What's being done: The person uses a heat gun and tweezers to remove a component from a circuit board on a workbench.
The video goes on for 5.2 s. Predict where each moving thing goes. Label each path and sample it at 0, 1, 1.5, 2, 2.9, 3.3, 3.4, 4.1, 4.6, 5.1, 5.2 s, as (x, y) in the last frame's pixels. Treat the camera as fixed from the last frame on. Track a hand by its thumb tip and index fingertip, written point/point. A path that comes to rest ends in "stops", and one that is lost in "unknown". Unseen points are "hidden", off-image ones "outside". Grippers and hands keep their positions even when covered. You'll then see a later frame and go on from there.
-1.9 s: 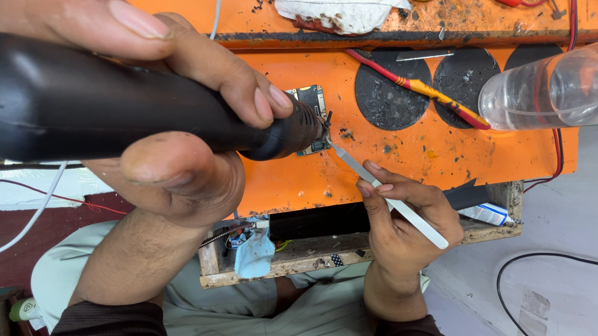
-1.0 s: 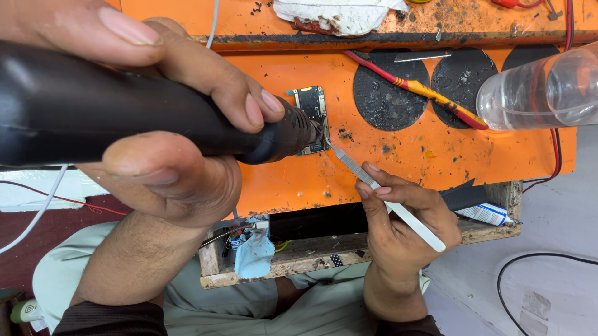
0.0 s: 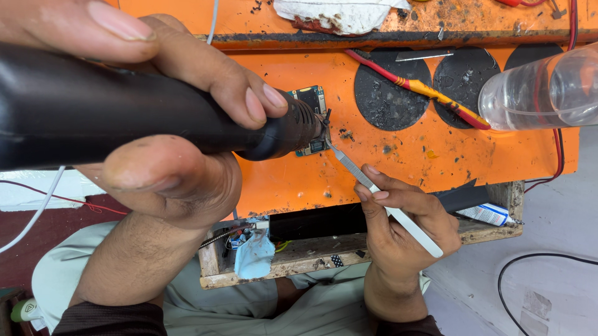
metal tweezers: (384, 199) (385, 201) (385, 202) (383, 202) (397, 199) (396, 199) (396, 199) (392, 204) (392, 208) stops
left hand: (168, 189)/(130, 37) (157, 181)/(178, 53) (154, 179)/(182, 51) (157, 178)/(178, 45) (117, 205)/(198, 80) (125, 184)/(209, 105) (127, 183)/(210, 107) (129, 188)/(198, 87) (156, 172)/(134, 46) (156, 170)/(146, 54) (163, 175)/(142, 55)
right hand: (363, 183)/(382, 191) (364, 184)/(383, 192) (363, 184)/(382, 194) (363, 185)/(382, 195) (378, 191)/(406, 193) (378, 191)/(407, 193) (378, 191)/(407, 193) (371, 192)/(393, 201) (372, 194)/(392, 205) (368, 192)/(390, 212) (368, 193)/(390, 212)

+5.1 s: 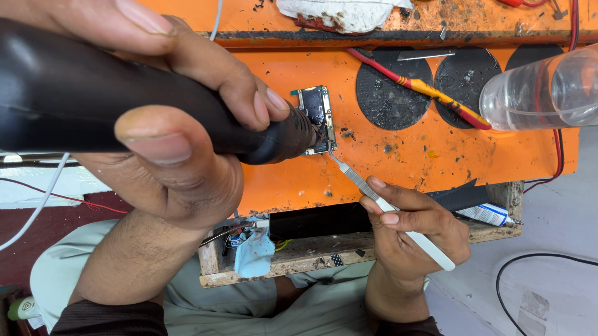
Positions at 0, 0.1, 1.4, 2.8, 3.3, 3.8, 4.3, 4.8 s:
black heat gun: (136, 97) (135, 97) (142, 115) (140, 113) (144, 103) (144, 97) (153, 94) (142, 118)
metal tweezers: (391, 210) (390, 210) (389, 208) (392, 207) (391, 208) (391, 208) (393, 203) (397, 197)
small circuit board: (317, 119) (317, 119) (315, 111) (317, 117) (314, 120) (311, 122) (309, 148) (314, 147)
left hand: (161, 167)/(149, 48) (168, 172)/(145, 50) (141, 203)/(227, 111) (124, 198)/(194, 63) (167, 170)/(200, 68) (158, 169)/(162, 56) (181, 159)/(165, 38) (122, 192)/(214, 117)
right hand: (370, 191)/(392, 211) (369, 192)/(392, 211) (365, 193)/(388, 208) (370, 195)/(393, 207) (368, 195)/(392, 208) (369, 193)/(391, 208) (372, 192)/(394, 207) (378, 188)/(399, 197)

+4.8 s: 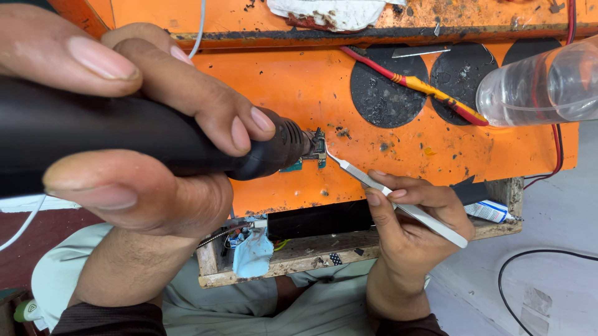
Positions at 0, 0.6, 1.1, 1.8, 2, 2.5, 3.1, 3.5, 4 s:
black heat gun: (126, 129) (122, 124) (123, 120) (144, 131) (142, 133) (130, 138) (135, 129) (136, 126) (165, 120)
metal tweezers: (396, 198) (385, 205) (372, 210) (365, 214) (362, 214) (352, 217) (340, 220) (326, 219) (319, 218)
small circuit board: (306, 153) (306, 153) (306, 153) (306, 153) (306, 153) (306, 153) (306, 154) (306, 154) (281, 173)
left hand: (99, 211)/(206, 123) (133, 197)/(209, 121) (135, 196)/(194, 86) (171, 221)/(167, 55) (153, 227)/(167, 63) (148, 194)/(160, 73) (185, 209)/(161, 63) (188, 207)/(163, 57) (205, 194)/(183, 52)
right hand: (378, 189)/(399, 198) (362, 190)/(383, 199) (350, 192)/(370, 208) (345, 193)/(362, 212) (342, 193)/(361, 214) (334, 195)/(349, 215) (326, 199)/(338, 216) (318, 200)/(328, 213) (311, 208)/(316, 206)

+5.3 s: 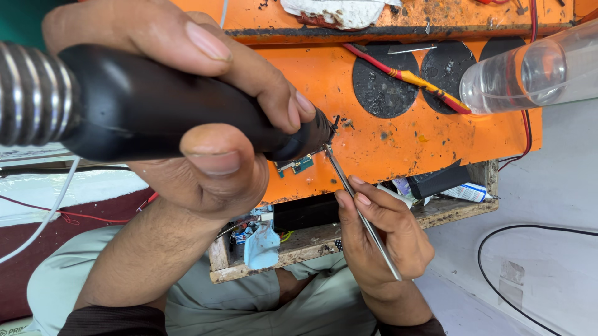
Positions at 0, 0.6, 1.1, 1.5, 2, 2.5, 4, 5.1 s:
black heat gun: (182, 108) (177, 108) (153, 107) (153, 108) (161, 108) (147, 106) (137, 107) (137, 103)
metal tweezers: (363, 213) (349, 201) (344, 200) (343, 201) (349, 199) (338, 194) (343, 186) (333, 184)
small circuit board: (301, 159) (301, 156) (305, 151) (307, 151) (307, 150) (307, 144) (303, 141) (308, 135)
left hand: (225, 169)/(180, 43) (226, 163)/(185, 40) (216, 168)/(170, 53) (203, 163)/(161, 52) (200, 163)/(161, 54) (193, 165)/(149, 51) (179, 162)/(98, 40) (172, 160)/(115, 38)
right hand: (340, 191)/(362, 199) (329, 180)/(344, 189) (327, 184)/(338, 189) (321, 184)/(342, 190) (326, 182)/(347, 189) (316, 180)/(334, 188) (319, 175)/(339, 178) (319, 176)/(326, 179)

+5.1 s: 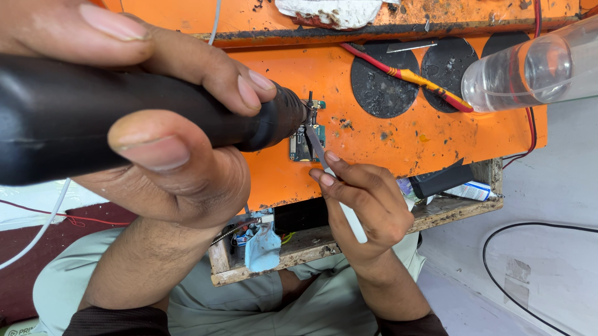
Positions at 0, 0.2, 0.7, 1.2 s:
black heat gun: (136, 105) (138, 103) (143, 105) (164, 104)
metal tweezers: (335, 183) (327, 185) (319, 185) (305, 155)
left hand: (170, 160)/(114, 42) (181, 162)/(126, 39) (188, 161)/(144, 45) (214, 142)/(112, 38)
right hand: (320, 175)/(327, 178) (313, 176)/(320, 182) (319, 187)/(315, 176) (312, 199)/(307, 179)

